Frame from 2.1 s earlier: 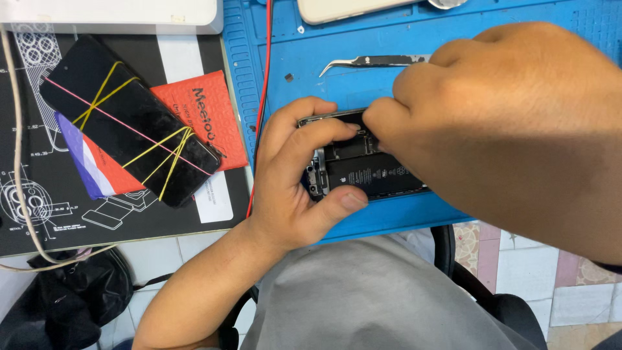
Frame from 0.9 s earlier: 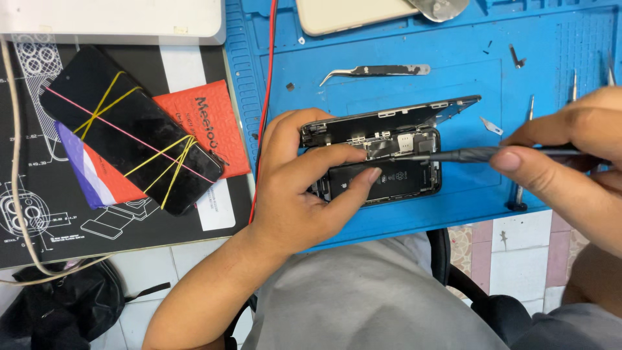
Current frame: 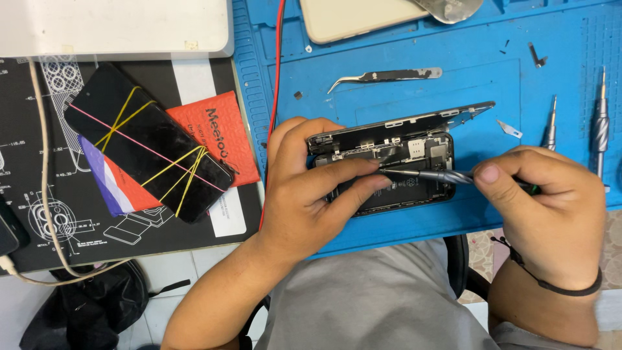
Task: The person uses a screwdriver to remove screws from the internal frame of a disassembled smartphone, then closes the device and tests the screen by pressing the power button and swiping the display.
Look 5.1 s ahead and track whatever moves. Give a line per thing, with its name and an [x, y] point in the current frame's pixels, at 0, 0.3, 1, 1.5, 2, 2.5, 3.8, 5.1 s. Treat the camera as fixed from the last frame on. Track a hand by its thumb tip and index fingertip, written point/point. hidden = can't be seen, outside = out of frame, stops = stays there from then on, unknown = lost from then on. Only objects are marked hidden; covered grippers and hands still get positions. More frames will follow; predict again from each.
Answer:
opened black smartphone: [384, 167] [386, 166] [388, 166] [386, 167] [385, 167] [385, 167] [385, 166] [372, 174]
screwdriver with green cap: [457, 178] [455, 177] [455, 178] [456, 177] [455, 178] [455, 179] [452, 178] [449, 166]
left hand: [381, 186]/[372, 161] [381, 184]/[376, 160] [382, 185]/[378, 165] [382, 186]/[378, 166] [381, 185]/[377, 167] [381, 185]/[376, 168] [381, 187]/[374, 167] [359, 228]/[346, 135]
right hand: [478, 169]/[482, 173] [475, 170]/[480, 175] [471, 170]/[480, 175] [472, 171]/[479, 180] [473, 171]/[480, 174] [470, 172]/[479, 175] [467, 173]/[475, 180] [447, 176]/[460, 158]

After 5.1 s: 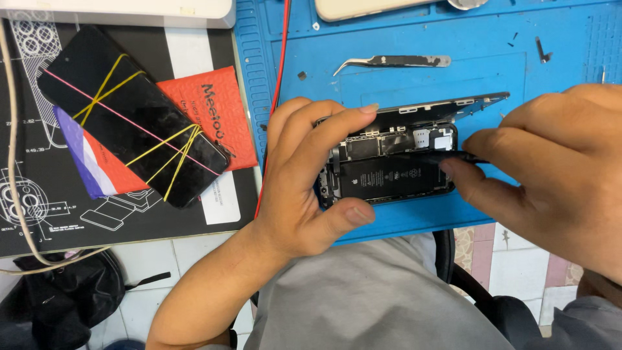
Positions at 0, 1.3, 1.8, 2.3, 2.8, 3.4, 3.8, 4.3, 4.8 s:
opened black smartphone: [387, 161] [394, 163] [396, 165] [404, 169] [405, 171] [405, 172] [414, 172] [432, 167] [434, 168]
screwdriver with green cap: [462, 157] hidden hidden hidden hidden hidden hidden [559, 166] [483, 147]
left hand: [374, 219]/[358, 120] [374, 217]/[359, 120] [380, 217]/[360, 121] [380, 217]/[364, 119] [380, 224]/[369, 119] [381, 220]/[366, 119] [381, 220]/[366, 119] [369, 223]/[360, 120] [361, 224]/[352, 122]
right hand: [457, 167]/[474, 148] [431, 170]/[458, 161] [434, 167]/[465, 161] [437, 178]/[463, 158] [448, 173]/[455, 156] [459, 175]/[454, 156] [458, 193]/[480, 178] [599, 196]/[617, 179] [519, 170]/[538, 151]

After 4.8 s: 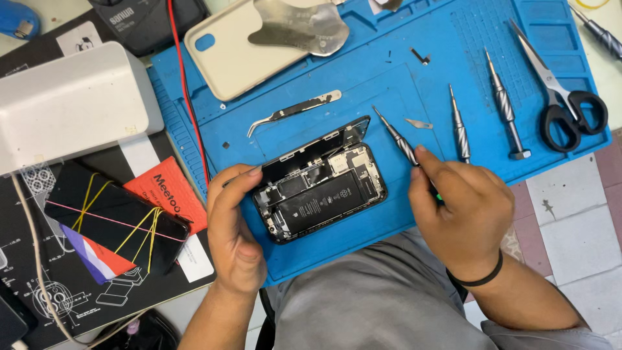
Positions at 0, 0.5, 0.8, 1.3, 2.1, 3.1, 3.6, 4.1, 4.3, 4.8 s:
opened black smartphone: [318, 191] [312, 190] [310, 190] [298, 193] [278, 194] [275, 196] stops
left hand: [245, 252]/[255, 172] [248, 251]/[256, 172] [254, 248]/[259, 175] [250, 249]/[257, 175] [253, 244]/[262, 176] [275, 246]/[264, 180] [285, 250]/[263, 179] [281, 248]/[262, 181] [280, 246]/[260, 180] [285, 254]/[261, 182]
right hand: [417, 167]/[420, 148] [401, 182]/[409, 159] [394, 185]/[397, 163] [349, 205]/[331, 186] [337, 211]/[323, 185] [339, 206]/[326, 183] [338, 205]/[321, 184] [334, 209]/[322, 186] [334, 208]/[324, 187] [339, 208]/[329, 191]

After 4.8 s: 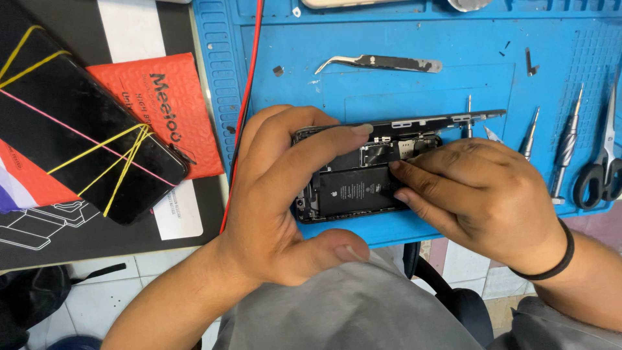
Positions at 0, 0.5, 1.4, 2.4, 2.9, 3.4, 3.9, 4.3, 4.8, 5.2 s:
opened black smartphone: [367, 171] [368, 170] [378, 172] [432, 171] [440, 178] [429, 188] [427, 188] [428, 188] [439, 190] [440, 187]
small metal bracket: [530, 62] [530, 62] [530, 62] hidden hidden [420, 192] [444, 189] [467, 186] [465, 180] [434, 186]
left hand: [369, 255]/[347, 136] [369, 259]/[346, 139] [364, 251]/[346, 134] [374, 255]/[351, 121] [398, 253]/[363, 115] [396, 251]/[367, 118] [392, 251]/[368, 118] [391, 252]/[367, 118] [402, 254]/[371, 117] [403, 253]/[370, 117]
right hand: [400, 194]/[399, 170] [405, 195]/[405, 175] [398, 195]/[397, 169] [578, 61]/[592, 47] [459, 217]/[461, 203] [444, 197]/[436, 177] [437, 204]/[441, 194] [501, 189]/[514, 168] [475, 198]/[480, 183] [409, 202]/[418, 200]

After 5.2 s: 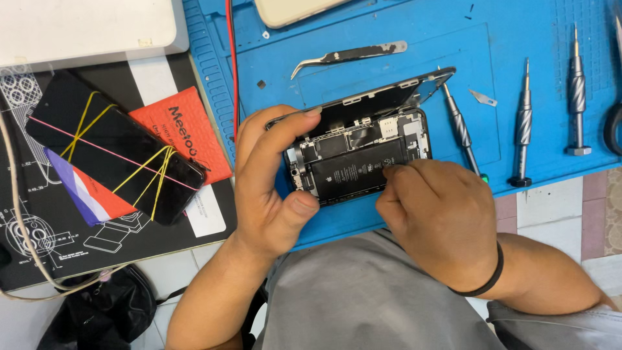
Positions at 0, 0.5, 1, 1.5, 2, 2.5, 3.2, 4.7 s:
opened black smartphone: [359, 154] [344, 157] [344, 157] [348, 153] [348, 154] [350, 154] [367, 148] [356, 153]
screwdriver with green cap: [464, 134] [464, 134] [464, 134] [464, 134] [464, 134] [464, 134] [464, 134] [423, 177]
small metal bracket: [402, 163] [370, 175] [367, 167] hidden hidden hidden hidden hidden
left hand: [315, 200]/[309, 114] [311, 202]/[307, 118] [308, 201]/[307, 116] [311, 200]/[309, 115] [311, 204]/[309, 117] [311, 203]/[309, 117] [318, 201]/[316, 123] [338, 163]/[332, 142]
right hand: [387, 183]/[391, 179] [398, 178]/[384, 162] [385, 208]/[368, 182] [356, 211]/[369, 148] [356, 198]/[365, 149] [355, 199]/[364, 150] [357, 201]/[368, 149] [440, 185]/[430, 170]

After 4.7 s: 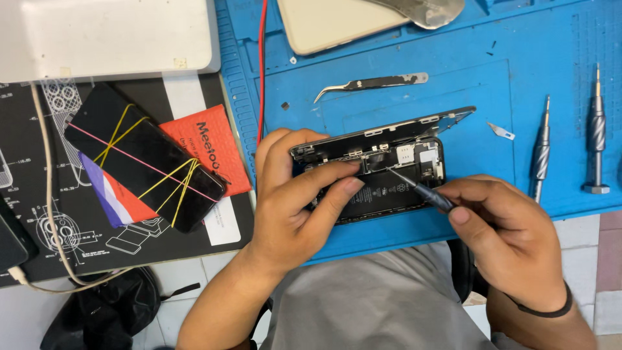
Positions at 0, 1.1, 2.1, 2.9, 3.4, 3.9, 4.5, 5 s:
screwdriver with green cap: [437, 199] [419, 196] [419, 197] [471, 174] [451, 164] [446, 163] [444, 163] hidden
left hand: [356, 185]/[351, 165] [361, 194]/[353, 175] [365, 203]/[355, 175] [352, 193]/[318, 137] [348, 194]/[316, 137] unknown
right hand: [454, 210]/[445, 195] [440, 208]/[435, 184] [441, 208]/[435, 181] [494, 198]/[491, 171] [470, 173]/[468, 153] [465, 171]/[461, 152] [462, 173]/[460, 154] [443, 176]/[456, 162]

